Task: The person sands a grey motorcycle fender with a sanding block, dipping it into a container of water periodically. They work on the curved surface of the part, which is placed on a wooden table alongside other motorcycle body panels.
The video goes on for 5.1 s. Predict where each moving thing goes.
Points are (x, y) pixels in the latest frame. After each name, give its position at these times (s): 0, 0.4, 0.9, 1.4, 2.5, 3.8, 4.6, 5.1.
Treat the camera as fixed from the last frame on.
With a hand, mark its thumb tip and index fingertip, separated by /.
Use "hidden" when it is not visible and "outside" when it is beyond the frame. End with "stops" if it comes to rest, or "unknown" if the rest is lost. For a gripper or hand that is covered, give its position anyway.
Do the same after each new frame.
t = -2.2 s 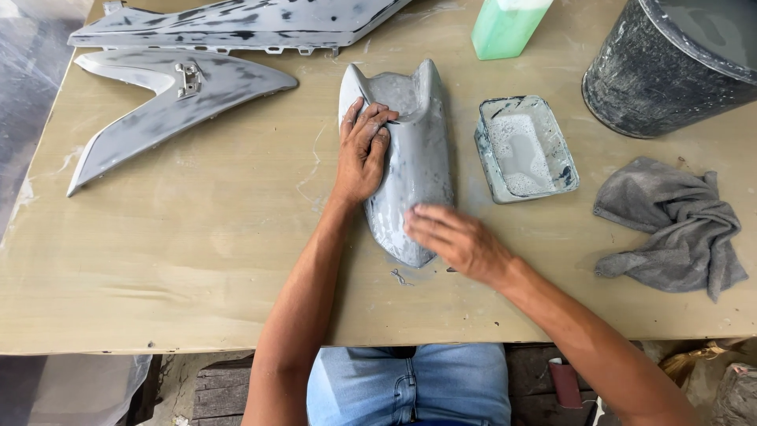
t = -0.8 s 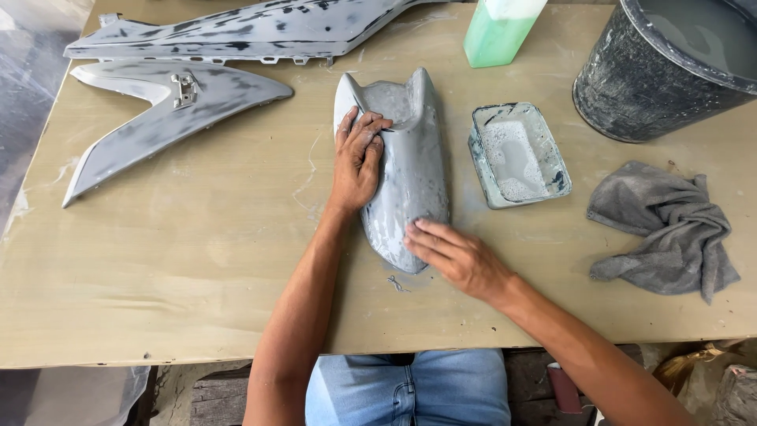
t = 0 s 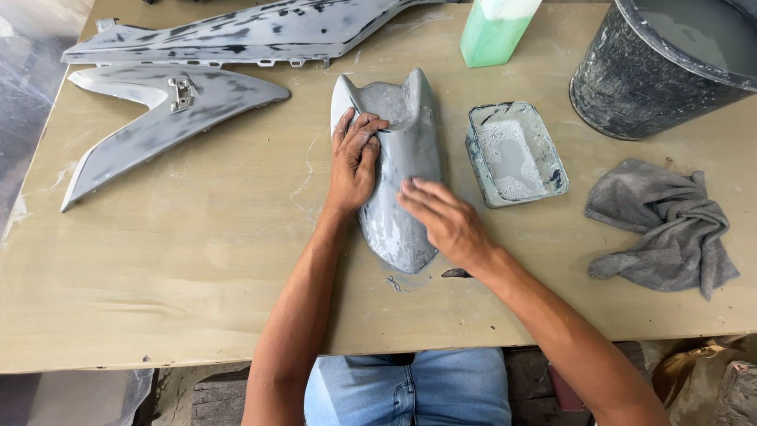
left hand: (372, 141)/(388, 127) (373, 139)/(387, 127) (374, 141)/(389, 127) (372, 141)/(388, 127) (372, 138)/(386, 127) (373, 137)/(386, 126) (375, 139)/(388, 125) (401, 153)/(388, 123)
right hand: (420, 204)/(397, 196) (418, 222)/(399, 218) (415, 164)/(389, 158) (420, 242)/(403, 239) (422, 211)/(396, 208) (426, 211)/(398, 201) (425, 225)/(396, 215) (433, 243)/(406, 236)

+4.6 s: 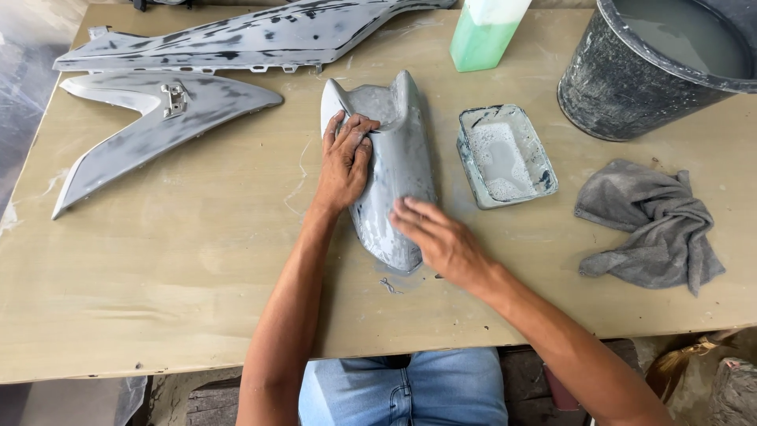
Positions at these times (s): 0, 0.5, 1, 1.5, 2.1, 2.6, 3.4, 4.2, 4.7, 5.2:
grey motorcycle fender: (384, 173) (389, 172) (387, 170) (380, 171) (343, 174) (343, 177) stops
small folded sandpaper pad: hidden (405, 222) (434, 214) (443, 200) (412, 150) (487, 118) hidden (367, 148) hidden hidden
left hand: (366, 141)/(379, 126) (392, 154)/(379, 124) (374, 97)/(347, 89) (331, 102)/(316, 83) (261, 164)/(246, 172) (349, 201)/(311, 135) (380, 222)/(340, 143) (375, 199)/(345, 139) (374, 224)/(353, 143) (358, 178)/(355, 140)
right hand: (417, 225)/(387, 215) (425, 242)/(398, 235) (443, 212)/(431, 209) (454, 193)/(443, 189) (415, 141)/(403, 136) (494, 119)/(486, 112) (437, 143)/(414, 132) (386, 160)/(362, 156) (380, 179)/(361, 178) (417, 196)/(395, 189)

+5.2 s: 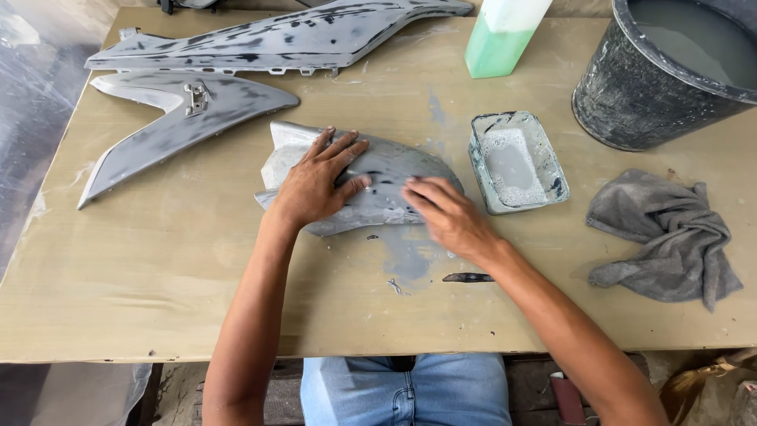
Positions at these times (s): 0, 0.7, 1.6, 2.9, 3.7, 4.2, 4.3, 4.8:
small folded sandpaper pad: hidden hidden (429, 202) hidden hidden (436, 181) stops
left hand: (367, 181)/(366, 143) (364, 157)/(364, 145) (362, 158)/(363, 141) (365, 168)/(351, 138) (364, 166)/(345, 136) (369, 166)/(342, 133) (369, 166)/(343, 135) (374, 172)/(345, 135)
right hand: (426, 200)/(404, 192) (374, 231)/(377, 176) (437, 262)/(421, 213) (406, 228)/(411, 181) (402, 227)/(420, 184) (413, 224)/(434, 184) (398, 230)/(416, 181) (383, 246)/(399, 189)

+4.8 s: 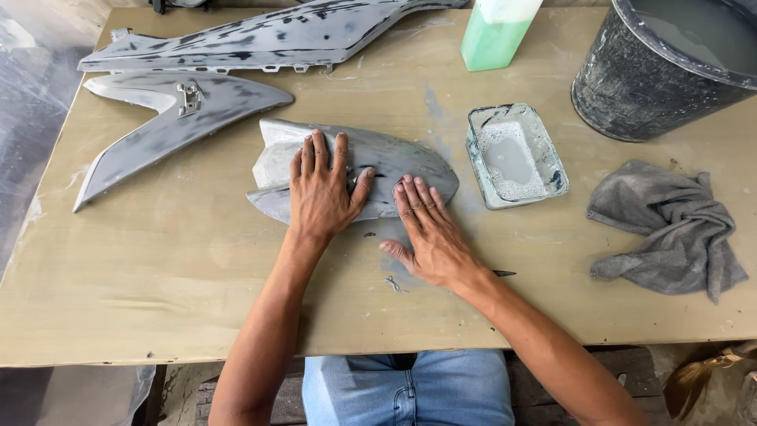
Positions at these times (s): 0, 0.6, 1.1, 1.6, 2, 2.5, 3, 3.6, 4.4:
small folded sandpaper pad: (432, 179) (431, 179) (411, 183) (415, 196) (428, 201) (424, 200) (429, 200) (418, 195) (442, 207)
left hand: (370, 171)/(341, 134) (381, 228)/(370, 142) (364, 236)/(377, 157) (385, 163)/(383, 154) (385, 159)/(377, 141) stops
right hand: (382, 245)/(397, 188) (407, 223)/(430, 178) (403, 247)/(402, 189) (411, 259)/(396, 205) (430, 257)/(411, 212) (424, 255)/(406, 212) (426, 252)/(409, 210) (421, 248)/(401, 206) (443, 256)/(422, 220)

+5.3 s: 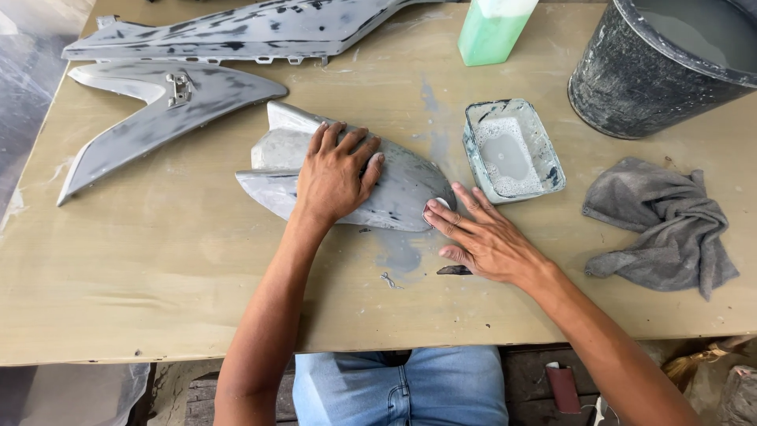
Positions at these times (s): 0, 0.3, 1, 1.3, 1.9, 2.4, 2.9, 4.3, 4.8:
small folded sandpaper pad: (439, 206) (415, 191) (441, 203) (427, 194) (441, 205) (440, 204) (437, 207) (436, 214) (429, 216)
left hand: (379, 156)/(378, 140) (377, 155)/(376, 140) (379, 155)/(380, 141) (379, 155)/(381, 142) (378, 155)/(380, 142) (379, 155)/(381, 144) (378, 153)/(379, 141) (382, 154)/(375, 134) (383, 144)/(360, 118)
right hand: (440, 252)/(423, 213) (412, 241)/(397, 201) (438, 250)/(424, 212) (424, 241)/(410, 204) (439, 251)/(425, 215) (435, 251)/(422, 213) (445, 216)/(431, 196) (431, 215)/(437, 211) (421, 220)/(431, 211)

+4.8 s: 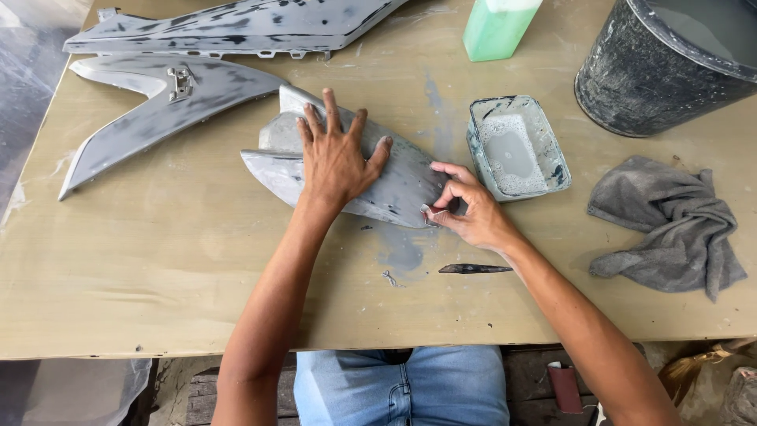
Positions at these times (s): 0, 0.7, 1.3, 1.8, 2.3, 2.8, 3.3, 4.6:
small folded sandpaper pad: (433, 213) (416, 204) (423, 207) (420, 209) (419, 213) (420, 207) (415, 197) (415, 204)
left hand: (387, 140)/(363, 114) (386, 143)/(370, 122) stops
right hand: (425, 217)/(434, 209) (408, 206)/(422, 197) (419, 208)/(422, 200) (420, 209)/(423, 201) (419, 213)/(425, 205) (417, 204)/(426, 203) (415, 194)/(423, 193) (414, 203)/(421, 198)

